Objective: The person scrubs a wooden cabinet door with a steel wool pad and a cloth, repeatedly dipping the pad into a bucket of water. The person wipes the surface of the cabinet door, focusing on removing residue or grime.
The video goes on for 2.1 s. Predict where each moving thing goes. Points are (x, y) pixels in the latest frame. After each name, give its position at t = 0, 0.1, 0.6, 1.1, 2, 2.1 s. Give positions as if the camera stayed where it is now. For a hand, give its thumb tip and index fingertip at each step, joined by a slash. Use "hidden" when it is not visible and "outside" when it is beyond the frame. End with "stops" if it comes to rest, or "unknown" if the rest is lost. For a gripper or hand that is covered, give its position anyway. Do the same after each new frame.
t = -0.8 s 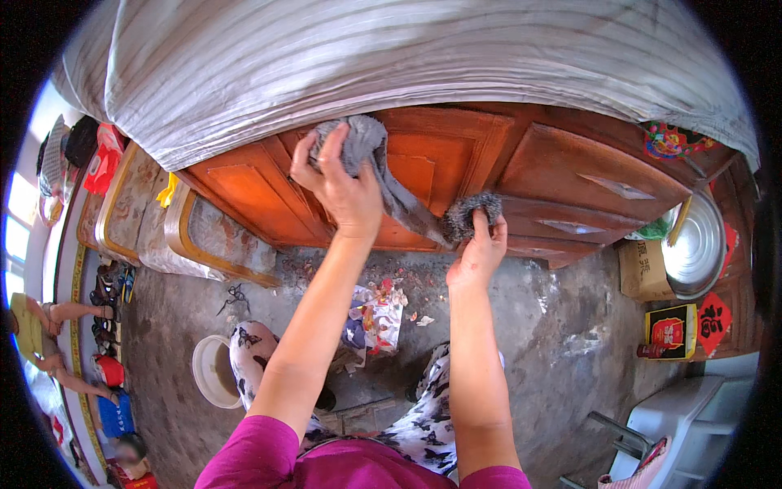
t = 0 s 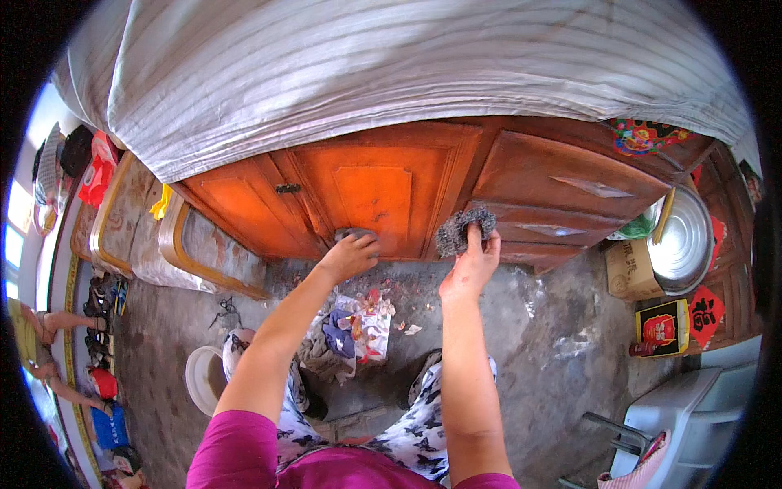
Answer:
gray cloth: (353, 236) (348, 230) (430, 182) (412, 241) (437, 218) (449, 204)
steel wool pad: (464, 230) (462, 227) (496, 240) (480, 234) (523, 249) (523, 249)
left hand: (361, 264)/(376, 258) (357, 254)/(373, 247) (431, 184)/(450, 178) (407, 249)/(428, 244) (419, 235)/(443, 226) (434, 220)/(461, 207)
right hand: (474, 222)/(480, 221) (475, 221)/(480, 220) (505, 235)/(510, 234) (493, 229)/(501, 228) (534, 247)/(537, 240) (537, 249)/(541, 241)

